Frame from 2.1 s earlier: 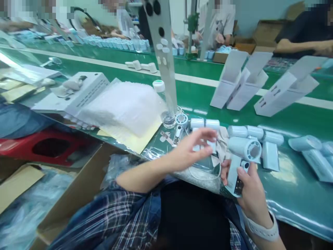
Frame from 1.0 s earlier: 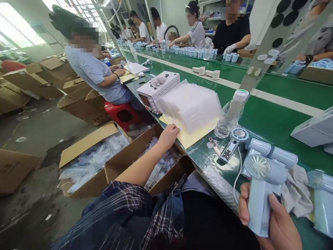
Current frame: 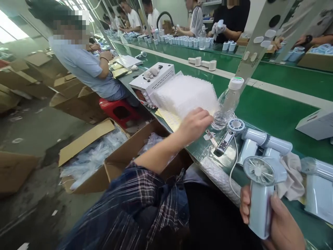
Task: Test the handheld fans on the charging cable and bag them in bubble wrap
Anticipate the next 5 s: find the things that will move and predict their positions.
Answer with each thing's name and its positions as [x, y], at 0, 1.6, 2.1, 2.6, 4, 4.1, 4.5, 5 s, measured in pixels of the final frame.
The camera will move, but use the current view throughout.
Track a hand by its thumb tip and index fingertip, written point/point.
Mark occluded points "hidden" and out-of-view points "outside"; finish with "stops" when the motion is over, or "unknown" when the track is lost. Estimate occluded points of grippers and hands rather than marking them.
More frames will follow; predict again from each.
light blue handheld fan: [262, 193] [255, 151] hidden hidden hidden hidden hidden hidden
light blue handheld fan: outside outside outside outside [253, 140] [252, 139] [254, 143] [247, 139]
light blue handheld fan: outside outside outside outside [289, 142] [289, 142] [291, 142] [292, 139]
white charging cable: [232, 177] [232, 177] [232, 177] [232, 177] [247, 189] [246, 189] [241, 188] [244, 194]
left hand: [207, 123]/[210, 124] [276, 179]/[312, 196] unknown
right hand: [263, 187]/[244, 195] [266, 185]/[264, 177] outside/[321, 218] outside [260, 179]/[251, 185] [259, 175]/[251, 184] [259, 176]/[252, 184] [269, 181]/[259, 189]

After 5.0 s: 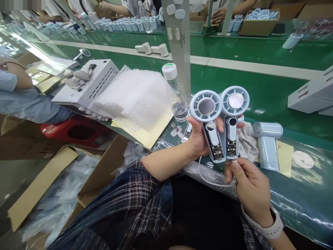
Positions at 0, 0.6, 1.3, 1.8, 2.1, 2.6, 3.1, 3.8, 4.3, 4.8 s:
light blue handheld fan: [209, 124] [203, 117] [230, 152] [224, 140] [229, 138] [238, 135] stops
light blue handheld fan: [233, 119] [220, 109] [258, 162] [255, 145] [270, 151] [296, 163] [273, 156] [272, 159] [271, 156] [282, 160]
pale grey wiping cloth: [248, 142] [248, 142] [276, 164] [291, 134] [282, 139] [261, 151] stops
left hand: [187, 116]/[219, 132] [185, 111]/[217, 121] [222, 133]/[235, 168] [210, 125]/[230, 158] unknown
right hand: [229, 161]/[225, 170] [230, 165]/[229, 175] [272, 152]/[274, 124] [272, 127]/[292, 110] unknown

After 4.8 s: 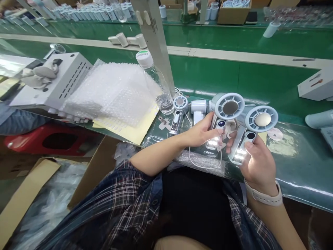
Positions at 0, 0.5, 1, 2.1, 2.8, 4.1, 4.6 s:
light blue handheld fan: [223, 121] [224, 120] [224, 122] [226, 124] [223, 142] hidden [281, 112]
light blue handheld fan: [253, 133] [248, 129] [239, 129] [242, 139] [248, 164] hidden outside
left hand: [226, 131]/[224, 120] [230, 141]/[223, 123] [218, 119]/[214, 121] [224, 131]/[229, 121] [226, 149]/[232, 136] [196, 189]/[220, 126] [249, 137]/[245, 115]
right hand: [243, 140]/[238, 134] [250, 137]/[239, 132] [257, 136]/[242, 133] [276, 139]/[270, 123] [235, 158]/[257, 138] unknown

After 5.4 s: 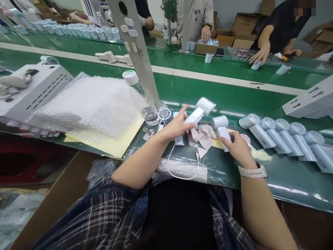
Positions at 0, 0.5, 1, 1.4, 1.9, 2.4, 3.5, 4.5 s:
light blue handheld fan: [199, 112] [198, 117] [187, 115] [184, 118] [182, 118] [175, 117] [175, 115] [205, 126]
light blue handheld fan: [222, 131] [219, 124] [195, 116] [192, 117] [189, 115] [184, 115] [183, 110] [228, 133]
white charging cable: [182, 178] [182, 178] [180, 178] [175, 174] [176, 175] [174, 179] [180, 175] [184, 172]
left hand: [196, 124]/[190, 106] [196, 111]/[203, 120] [178, 106]/[199, 120] [167, 106]/[194, 124] [167, 111]/[193, 123] [161, 109]/[188, 122] [164, 112]/[192, 119] [211, 150]/[207, 132]
right hand: [219, 137]/[225, 137] [217, 135]/[223, 131] [194, 156]/[195, 156] [191, 153]/[191, 155] [192, 149]/[191, 156] [192, 152]/[188, 156] [205, 148]/[202, 152] [223, 145]/[217, 141]

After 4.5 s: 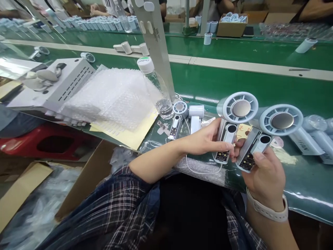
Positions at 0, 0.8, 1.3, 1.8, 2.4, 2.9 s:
light blue handheld fan: [233, 124] [229, 121] [230, 121] [227, 122] [241, 125] [228, 123]
light blue handheld fan: [268, 135] [260, 140] [259, 138] [260, 138] [262, 144] [263, 147]
left hand: [239, 154]/[232, 131] [235, 138]/[229, 123] [236, 138]/[230, 124] [239, 137]/[223, 120] [234, 136]/[229, 126] [226, 129]/[231, 121]
right hand: [251, 148]/[243, 142] [249, 148]/[242, 143] [252, 146]/[241, 143] [267, 145]/[247, 142] [268, 147]/[251, 138] [274, 149]/[254, 138]

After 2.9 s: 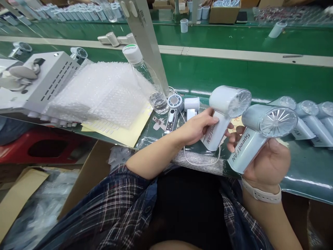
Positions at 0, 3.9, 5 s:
light blue handheld fan: [224, 115] [252, 118] [205, 128]
light blue handheld fan: [259, 135] [272, 121] [272, 121]
bubble wrap bag: hidden [171, 100] [168, 108]
left hand: [222, 119]/[227, 112] [199, 125]/[203, 117] [189, 111]/[190, 99]

